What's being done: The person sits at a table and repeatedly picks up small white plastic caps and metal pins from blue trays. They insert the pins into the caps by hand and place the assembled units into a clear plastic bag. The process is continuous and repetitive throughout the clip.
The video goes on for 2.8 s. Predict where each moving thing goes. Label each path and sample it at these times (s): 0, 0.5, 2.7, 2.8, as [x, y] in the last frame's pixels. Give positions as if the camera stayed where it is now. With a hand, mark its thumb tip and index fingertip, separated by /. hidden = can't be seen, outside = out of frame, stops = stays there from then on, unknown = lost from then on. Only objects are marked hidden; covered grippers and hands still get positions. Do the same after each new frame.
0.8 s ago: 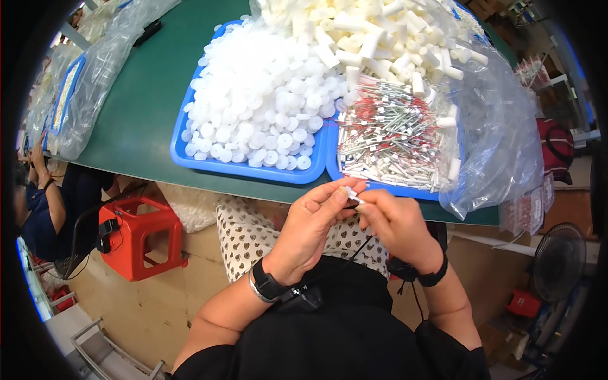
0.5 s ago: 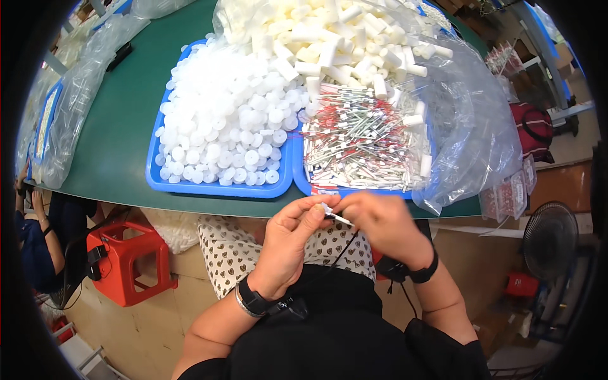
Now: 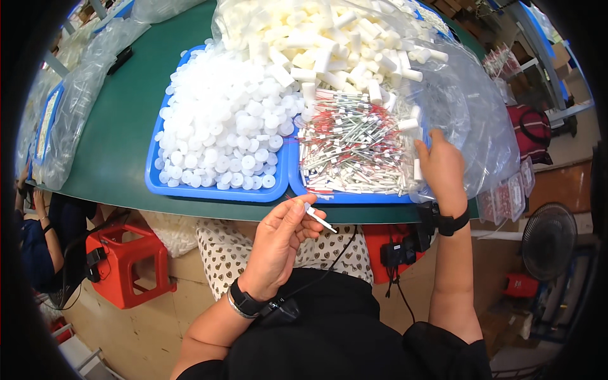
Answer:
cream-white cylindrical sleeve: [418, 169] [422, 162] [300, 224] [297, 223]
left hand: [295, 201]/[313, 197] [292, 194]/[311, 190] [308, 213]/[321, 219] [305, 212]/[318, 217]
right hand: [419, 143]/[432, 143] [425, 164]/[431, 161] [424, 161]/[431, 144] [406, 181]/[410, 162]

